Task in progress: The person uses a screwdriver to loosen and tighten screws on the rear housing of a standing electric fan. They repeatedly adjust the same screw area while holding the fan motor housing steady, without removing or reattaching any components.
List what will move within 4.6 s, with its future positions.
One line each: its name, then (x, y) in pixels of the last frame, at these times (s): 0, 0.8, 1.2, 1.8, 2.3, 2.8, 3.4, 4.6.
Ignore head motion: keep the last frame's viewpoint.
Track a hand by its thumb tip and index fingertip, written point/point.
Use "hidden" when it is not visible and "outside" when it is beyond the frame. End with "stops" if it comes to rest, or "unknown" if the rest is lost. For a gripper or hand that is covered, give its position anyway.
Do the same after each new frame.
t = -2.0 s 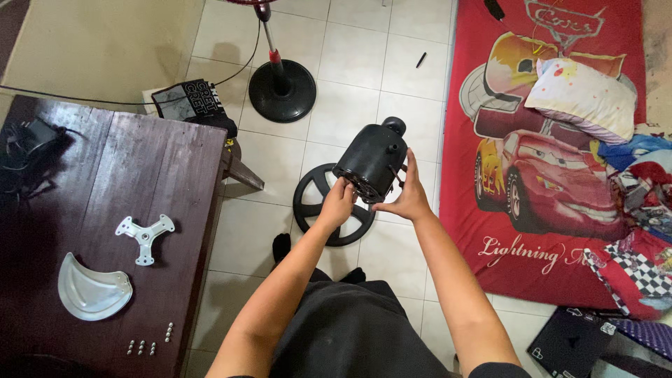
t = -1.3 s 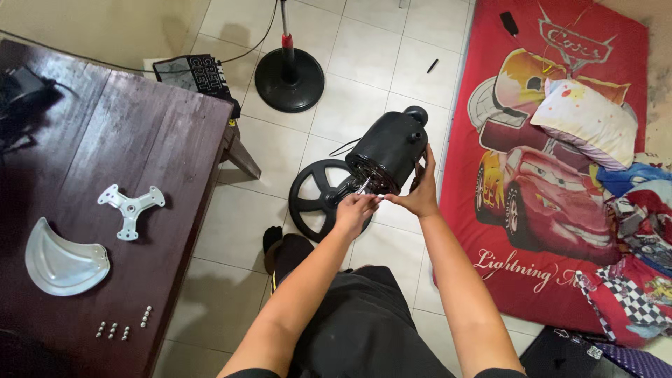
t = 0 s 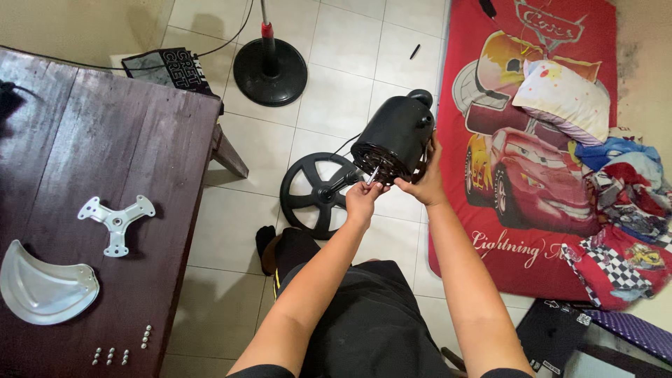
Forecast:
left hand: (379, 184)/(376, 187) (374, 186)/(374, 185) (377, 189)/(376, 184) (378, 180)/(377, 175) (382, 179)/(378, 177) (379, 179)/(372, 178) (374, 182)/(367, 182) (355, 191)/(361, 188)
right hand: (395, 182)/(434, 132) (390, 179)/(431, 129) (392, 170)/(435, 119) (393, 165)/(434, 111) (392, 170)/(430, 120) (385, 174)/(422, 125) (381, 176)/(419, 127) (378, 185)/(409, 129)

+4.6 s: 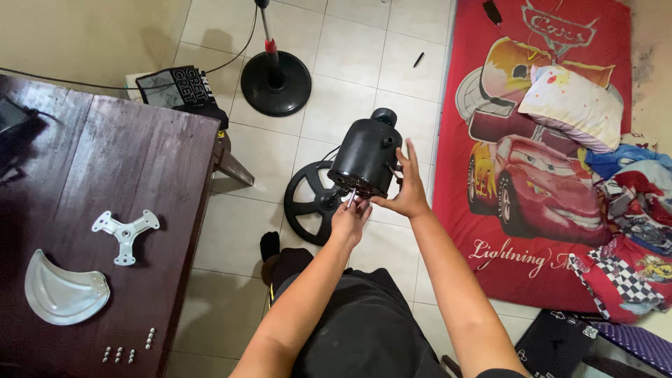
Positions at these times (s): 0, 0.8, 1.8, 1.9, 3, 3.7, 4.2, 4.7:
right hand: (370, 200)/(398, 147) (367, 198)/(384, 151) (368, 194)/(385, 149) (368, 193)/(385, 149) (367, 196)/(386, 153) stops

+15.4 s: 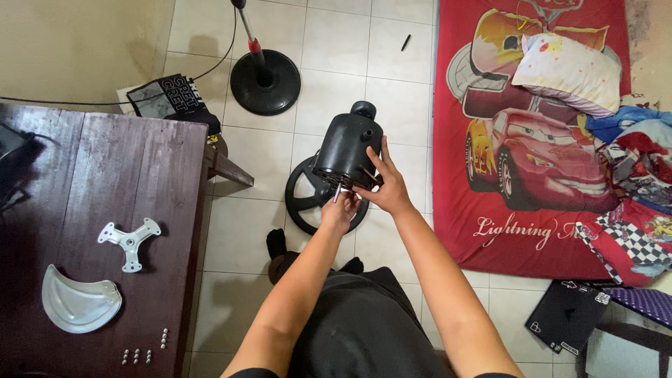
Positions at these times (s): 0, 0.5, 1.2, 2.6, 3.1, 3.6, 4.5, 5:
screwdriver with black and yellow handle: hidden hidden hidden hidden hidden hidden (386, 193) (360, 221)
right hand: (354, 190)/(367, 146) (353, 191)/(367, 146) (355, 190)/(368, 146) (355, 191)/(368, 146) (355, 191)/(368, 147) (353, 191)/(367, 146) (394, 197)/(392, 182) (358, 228)/(357, 224)

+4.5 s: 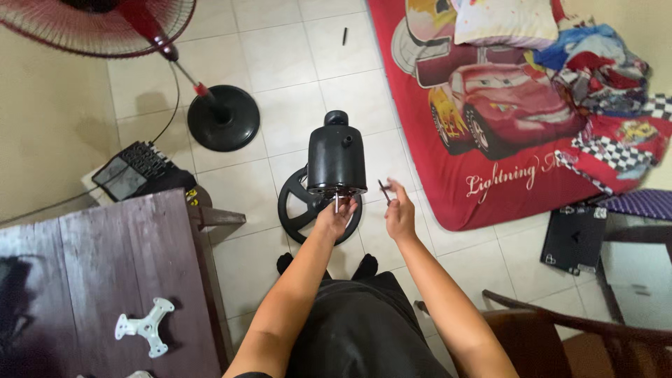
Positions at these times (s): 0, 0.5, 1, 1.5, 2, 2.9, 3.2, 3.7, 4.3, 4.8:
screwdriver with black and yellow handle: (386, 196) (369, 226) (361, 227) (357, 222) stops
right hand: (395, 200)/(388, 182) (370, 233)/(367, 229) (358, 234)/(358, 232) (353, 230)/(358, 219) (351, 227)/(356, 216) (354, 222)/(353, 216) (351, 223)/(353, 214) (352, 224)/(354, 219) stops

